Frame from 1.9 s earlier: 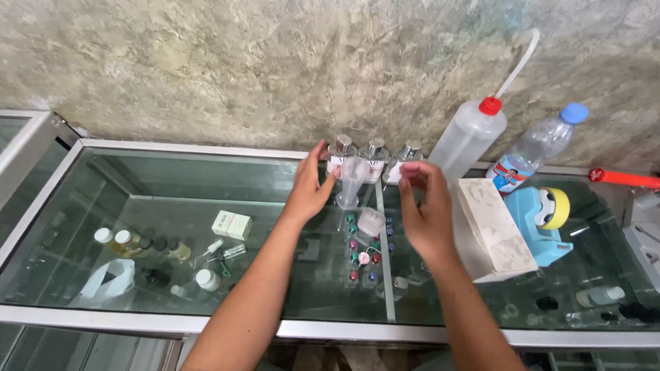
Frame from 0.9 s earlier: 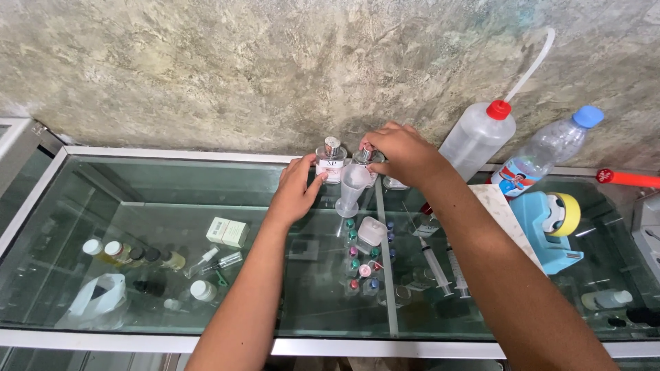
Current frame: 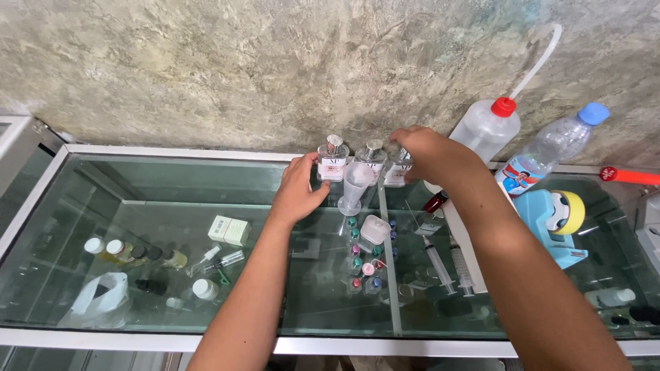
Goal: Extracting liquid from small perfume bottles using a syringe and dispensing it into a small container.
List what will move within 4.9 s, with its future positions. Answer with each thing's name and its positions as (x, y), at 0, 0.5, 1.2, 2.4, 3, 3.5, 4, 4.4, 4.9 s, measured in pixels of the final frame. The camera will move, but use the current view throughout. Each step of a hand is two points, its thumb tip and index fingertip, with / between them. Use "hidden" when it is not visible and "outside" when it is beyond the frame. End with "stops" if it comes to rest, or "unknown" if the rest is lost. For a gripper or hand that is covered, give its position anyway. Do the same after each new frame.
clear plastic measuring cylinder: (355, 189) (358, 191) (436, 161) (419, 191) (419, 191) (419, 191) (423, 183) (419, 178) (417, 167)
left hand: (327, 187)/(320, 158) (324, 189)/(321, 158) (330, 173)/(320, 160) (326, 175)/(318, 162) (320, 177)/(316, 163) stops
right hand: (407, 174)/(395, 141) (363, 200)/(356, 170) (449, 158)/(454, 161) (380, 174)/(373, 150) (412, 175)/(403, 153) (398, 168)/(395, 153) (439, 189)/(423, 153) (437, 183)/(430, 163) (424, 180)/(425, 128)

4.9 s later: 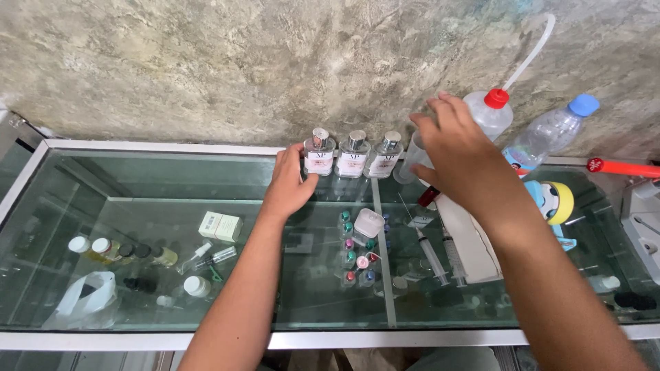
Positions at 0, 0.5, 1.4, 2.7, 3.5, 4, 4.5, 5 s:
pink spray pump with tube: (362, 262) (362, 262) (364, 265) (340, 221) stops
clear plastic syringe with needle: (431, 258) (431, 258) (431, 258) (435, 264) (421, 255) (438, 275) (441, 280) (440, 267)
left hand: (313, 175)/(308, 151) (298, 174)/(291, 155) (376, 286)/(360, 267) (358, 266)/(346, 269) (418, 221)/(431, 234) (444, 229)/(455, 259) (429, 282)/(431, 274) (422, 294)/(427, 273)
right hand: (419, 173)/(419, 121) (385, 264)/(385, 248) (389, 258)/(390, 251) (429, 271)/(433, 253) (427, 286)/(432, 262) (437, 292)/(445, 297) (442, 320)/(448, 316) (458, 307)/(460, 279)

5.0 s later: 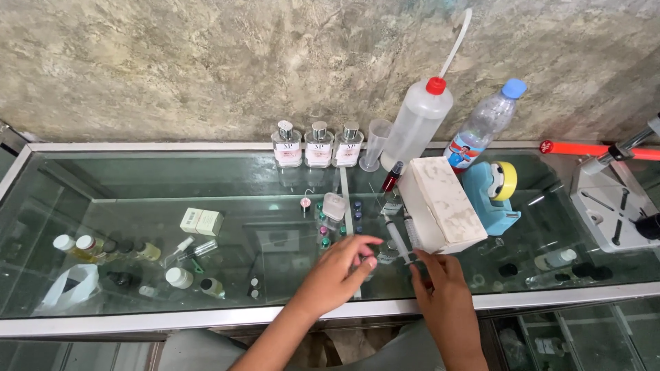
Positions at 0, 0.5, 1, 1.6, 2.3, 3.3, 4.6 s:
clear plastic syringe with needle: (398, 241) (394, 240) (403, 251) (413, 237) stops
clear plastic syringe with needle: (414, 236) (414, 248) (443, 260) (430, 252) (375, 238) (397, 237) (368, 241)
left hand: (373, 259)/(380, 243) (388, 279)/(402, 256) (410, 298)/(417, 268) (404, 274)/(419, 248) (363, 184)/(383, 206) (397, 232)/(417, 240) (314, 220)/(296, 200)
right hand: (414, 275)/(415, 250) (415, 281)/(415, 270) (447, 295)/(452, 289) (441, 282)/(447, 279) (382, 266)/(375, 263) (401, 260)/(409, 246) (370, 242)/(387, 241)

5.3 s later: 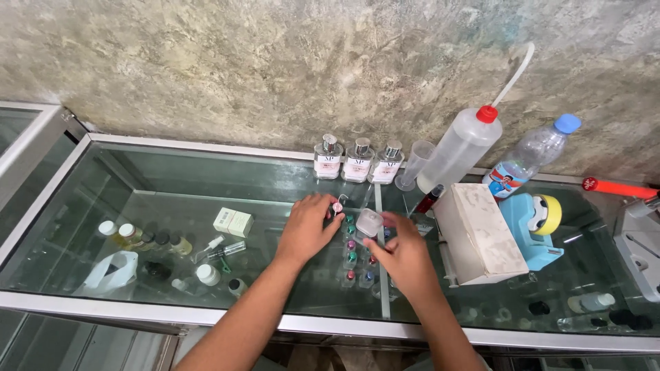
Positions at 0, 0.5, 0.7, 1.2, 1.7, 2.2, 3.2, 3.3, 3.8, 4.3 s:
small red glass bottle: (425, 203) (425, 203) (425, 203) (420, 196) (412, 186) (414, 230) (401, 215) (400, 215) (399, 209) (399, 207)
dark spray cap: (436, 192) (436, 192) (436, 192) (429, 185) (418, 177) (422, 226) hidden hidden (315, 170) (336, 183)
left hand: (340, 219)/(336, 207) (335, 222)/(333, 205) (321, 213)/(306, 195) (439, 197)/(439, 189) (422, 191)/(421, 172) (424, 237)/(439, 216) (410, 171)/(389, 179) (404, 156)/(382, 164) (308, 169)/(319, 179) (332, 194)/(331, 184)
right hand: (372, 243)/(385, 217) (366, 227)/(373, 203) (369, 229)/(376, 202) (391, 228)/(395, 207) (407, 225)/(426, 216) (402, 224)/(392, 247) (394, 218)/(406, 211) (393, 217)/(405, 209) (393, 211)/(401, 201) (393, 213)/(404, 199)

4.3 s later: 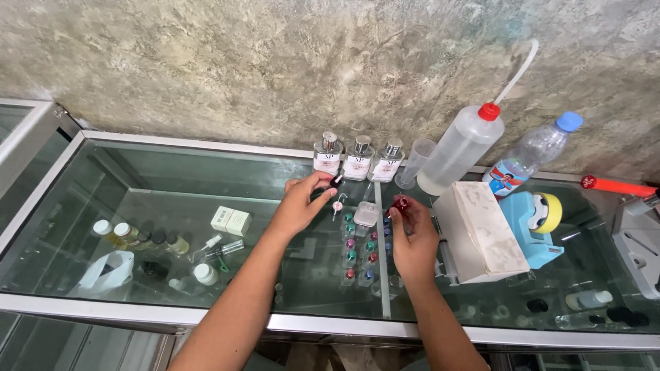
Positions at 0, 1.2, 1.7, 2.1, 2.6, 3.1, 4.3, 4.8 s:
clear plastic syringe with needle: (437, 267) hidden (422, 255) (505, 188) (465, 142) (436, 150) (456, 158) (439, 159)
small red glass bottle: (400, 206) (372, 221) (350, 227) (354, 231) (365, 232) (369, 234) (359, 219) (362, 225)
left hand: (333, 192)/(331, 183) (377, 233)/(378, 222) (354, 238)/(346, 238) (356, 241)/(349, 238) (364, 242)/(362, 234) (367, 243)/(365, 234) (349, 229)/(365, 228) (356, 238)/(361, 235)
right hand: (394, 211)/(405, 198) (402, 246)/(415, 224) (425, 269)/(421, 251) (505, 188)/(514, 182) (494, 129)/(476, 132) (467, 142)/(443, 142) (492, 162)/(465, 153) (463, 153)/(445, 158)

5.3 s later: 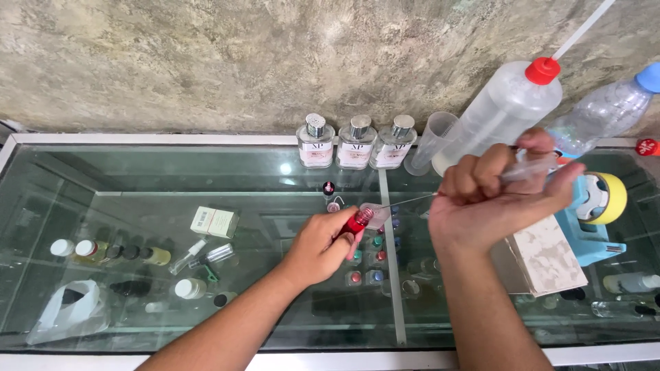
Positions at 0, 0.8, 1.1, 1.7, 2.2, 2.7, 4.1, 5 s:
clear plastic syringe with needle: (505, 173) (506, 164) (472, 165) (501, 173) (495, 177) (521, 162) (492, 175) (496, 170)
small red glass bottle: (357, 223) (359, 228) (362, 233) (354, 219) (358, 224) (365, 228) (365, 235) (365, 230)
left hand: (346, 239)/(355, 248) (354, 242)/(359, 247) (354, 245)/(360, 251) (348, 235)/(355, 241) (350, 240)/(357, 244) (357, 242)/(362, 249) (353, 250)/(358, 257) (355, 243)/(362, 250)
right hand: (578, 175)/(518, 148) (559, 154)/(531, 145) (506, 149)/(476, 154) (560, 169)/(505, 154) (533, 168)/(491, 170) (571, 151)/(539, 149) (534, 166)/(497, 163) (548, 158)/(504, 154)

